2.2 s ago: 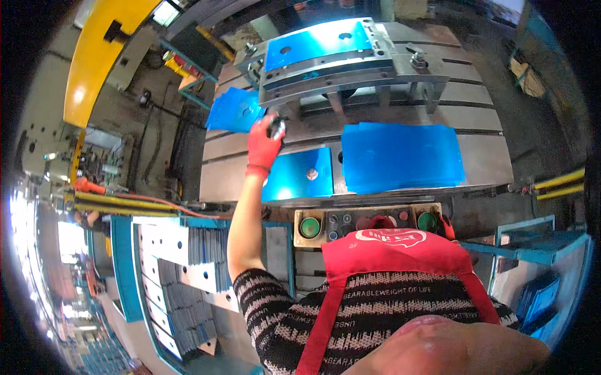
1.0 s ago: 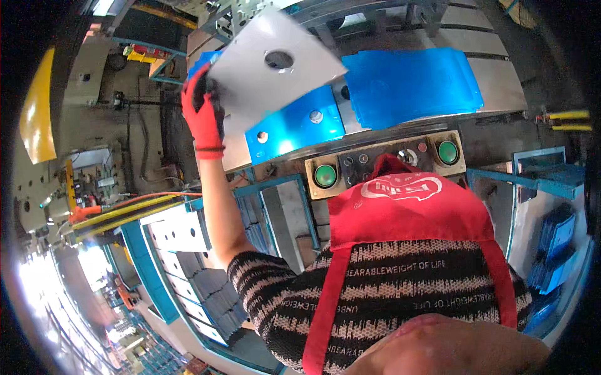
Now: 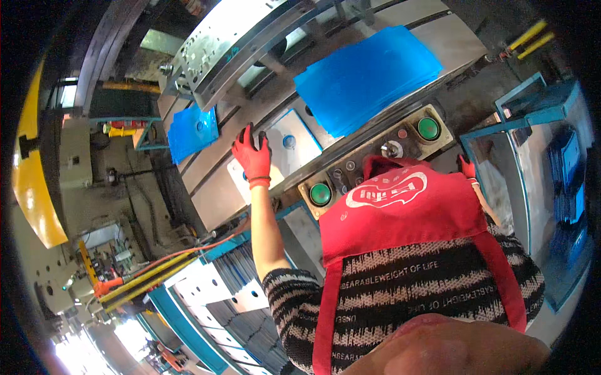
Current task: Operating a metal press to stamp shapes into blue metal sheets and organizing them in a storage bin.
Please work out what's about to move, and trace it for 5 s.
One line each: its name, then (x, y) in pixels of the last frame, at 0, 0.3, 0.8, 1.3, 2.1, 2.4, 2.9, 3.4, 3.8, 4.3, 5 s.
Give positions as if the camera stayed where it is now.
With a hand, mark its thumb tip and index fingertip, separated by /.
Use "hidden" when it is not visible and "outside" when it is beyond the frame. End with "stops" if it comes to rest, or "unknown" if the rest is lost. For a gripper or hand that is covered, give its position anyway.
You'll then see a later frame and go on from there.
left hand: (264, 139)/(250, 127) (323, 113)/(294, 97) unknown
right hand: (456, 154)/(458, 154) (467, 114)/(474, 107) (367, 101)/(369, 75) (397, 109)/(397, 92) (406, 88)/(418, 89) (453, 96)/(456, 88) (499, 141)/(505, 149) (510, 123)/(521, 140) (510, 129)/(522, 141) (512, 145)/(518, 156) (474, 168)/(474, 174)

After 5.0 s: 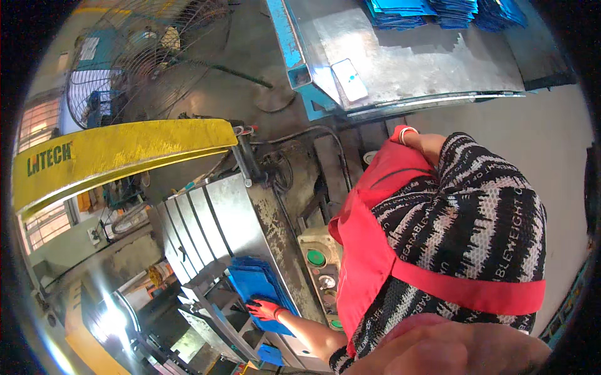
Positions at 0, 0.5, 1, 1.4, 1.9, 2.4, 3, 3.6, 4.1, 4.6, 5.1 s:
blue and silver metal sheet with two holes: (258, 295) (258, 295) (258, 295) (258, 295) (258, 295) (258, 295) (250, 294) (254, 277) (267, 322) (269, 325) (263, 321)
left hand: (254, 300)/(246, 305) (252, 288)/(245, 294) unknown
right hand: (388, 141)/(396, 137) (337, 140)/(344, 132) (376, 54)/(382, 51) (356, 83)/(360, 79) (318, 244)/(317, 238) (326, 197)/(325, 191) (357, 202)/(355, 198) (352, 203)/(354, 191) (261, 263)/(249, 254) (262, 270)/(253, 260) (263, 261)/(248, 258)

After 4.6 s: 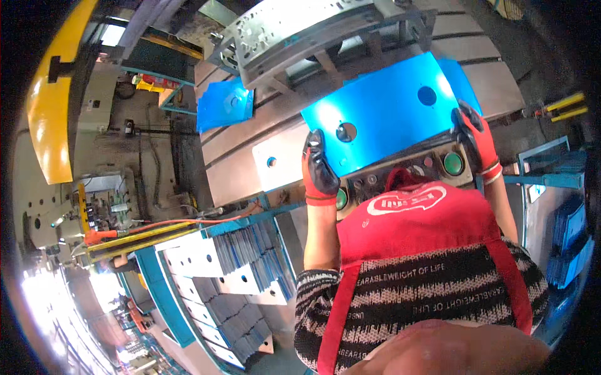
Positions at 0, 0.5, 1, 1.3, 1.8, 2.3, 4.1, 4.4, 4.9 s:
blue and silver metal sheet with two holes: (383, 112) (402, 110) (403, 98) (396, 94) (343, 7) outside stops
left hand: (316, 142)/(320, 128) (346, 144)/(343, 119) (342, 141)/(344, 121) (341, 147)/(332, 125) (284, 96)/(265, 80) (270, 57)/(250, 41) (340, 201)/(323, 198) (333, 202)/(317, 199) (333, 203)/(319, 199)
right hand: (460, 117)/(458, 104) (477, 126)/(475, 107) (480, 121)/(474, 105) (479, 112)/(471, 100) outside outside (467, 168)/(479, 161) (459, 167)/(475, 163) (460, 165)/(475, 160)

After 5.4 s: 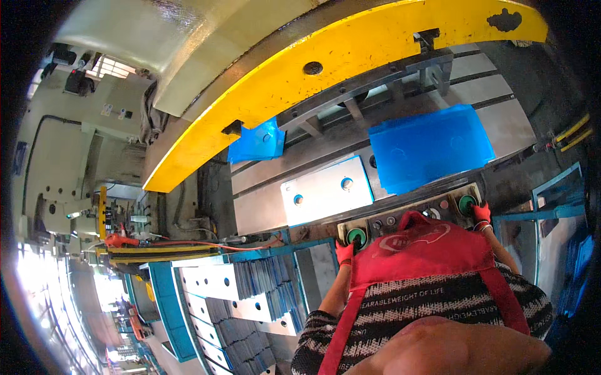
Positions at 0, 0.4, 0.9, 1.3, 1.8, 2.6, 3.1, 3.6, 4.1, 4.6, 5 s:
blue and silver metal sheet with two holes: (323, 55) (323, 55) (323, 55) (329, 50) (294, 67) (328, 192) stops
blue and silver metal sheet with two holes: (430, 147) (430, 147) (430, 147) (430, 147) (430, 147) (430, 147) (430, 147) (427, 151) (426, 144) (405, 123) (355, 70)
left hand: (353, 241)/(336, 237) (354, 245)/(340, 238) (312, 111)/(305, 94) (318, 76)/(318, 55) (304, 72)/(306, 55) (318, 216)/(321, 194) (367, 191)/(357, 172) (384, 187)/(376, 173) (380, 175)/(384, 165) (350, 168)/(353, 162) (300, 131)/(304, 118)
right hand: (470, 205)/(485, 200) (471, 205)/(483, 201) (475, 203)/(478, 198) (479, 211)/(484, 205) (478, 211)/(483, 204) (500, 208)/(503, 196) (490, 170)/(497, 155) (455, 172)/(461, 150) (460, 166)/(463, 145) (472, 131)/(470, 120) (429, 63)/(422, 54)

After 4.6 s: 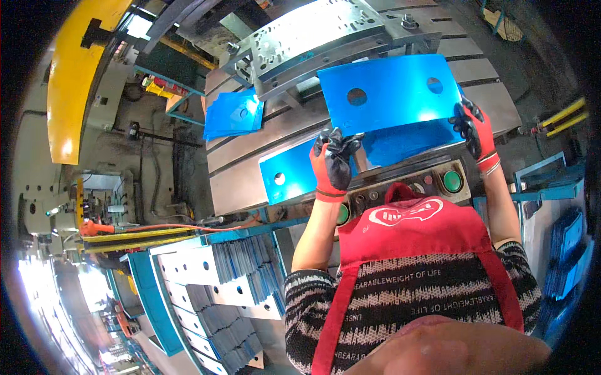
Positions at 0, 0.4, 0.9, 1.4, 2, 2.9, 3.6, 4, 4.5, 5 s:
blue and silver metal sheet with two holes: (393, 92) (341, 36) (307, 14) (302, 19) (308, 14) stops
left hand: (333, 137)/(336, 131) (280, 97)/(284, 84) (272, 66)/(256, 50) (281, 67)/(269, 51) (281, 94)/(255, 77) (334, 219)/(317, 219) (334, 218)/(318, 218) (327, 223)/(315, 220) (300, 86)/(289, 63) (299, 46)/(296, 25)
right hand: (462, 106)/(459, 96) (419, 36)/(412, 27) outside (356, 3)/outside (393, 26)/(390, 7) (459, 186)/(471, 181) (458, 186)/(471, 180) (454, 185)/(468, 179) (462, 184)/(467, 179) (465, 185)/(470, 180)

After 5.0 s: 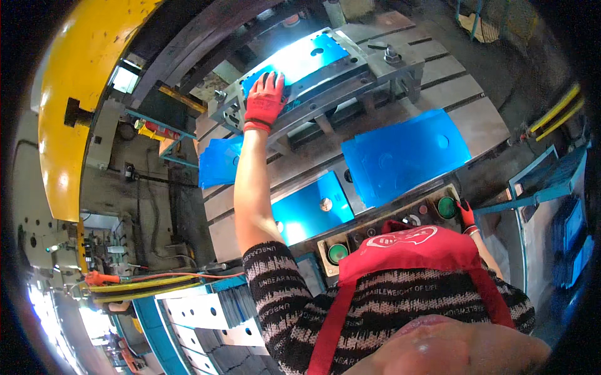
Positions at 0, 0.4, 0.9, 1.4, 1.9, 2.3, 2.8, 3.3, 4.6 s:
blue and silver metal sheet with two holes: (296, 66) (288, 52) (297, 206) (305, 208) stops
blue and silver metal sheet with two holes: (407, 157) (407, 157) (407, 157) (407, 157) (407, 157) (413, 165) (413, 159) (376, 96) (296, 65)
left hand: (286, 95)/(282, 74) (263, 59)/(255, 52) (264, 187)/(262, 185) (285, 190)/(280, 180) (380, 196)/(377, 172) (381, 199)/(378, 177) (384, 197)/(378, 177) (315, 180)/(299, 163) (278, 116)/(261, 102)
right hand: (457, 204)/(462, 199) (455, 204)/(461, 198) (458, 202)/(457, 196) (466, 201)/(466, 195) (433, 171)/(438, 149) (433, 195)/(436, 173) (469, 171)/(467, 169) (452, 100)/(447, 87) (341, 38)/(348, 24)

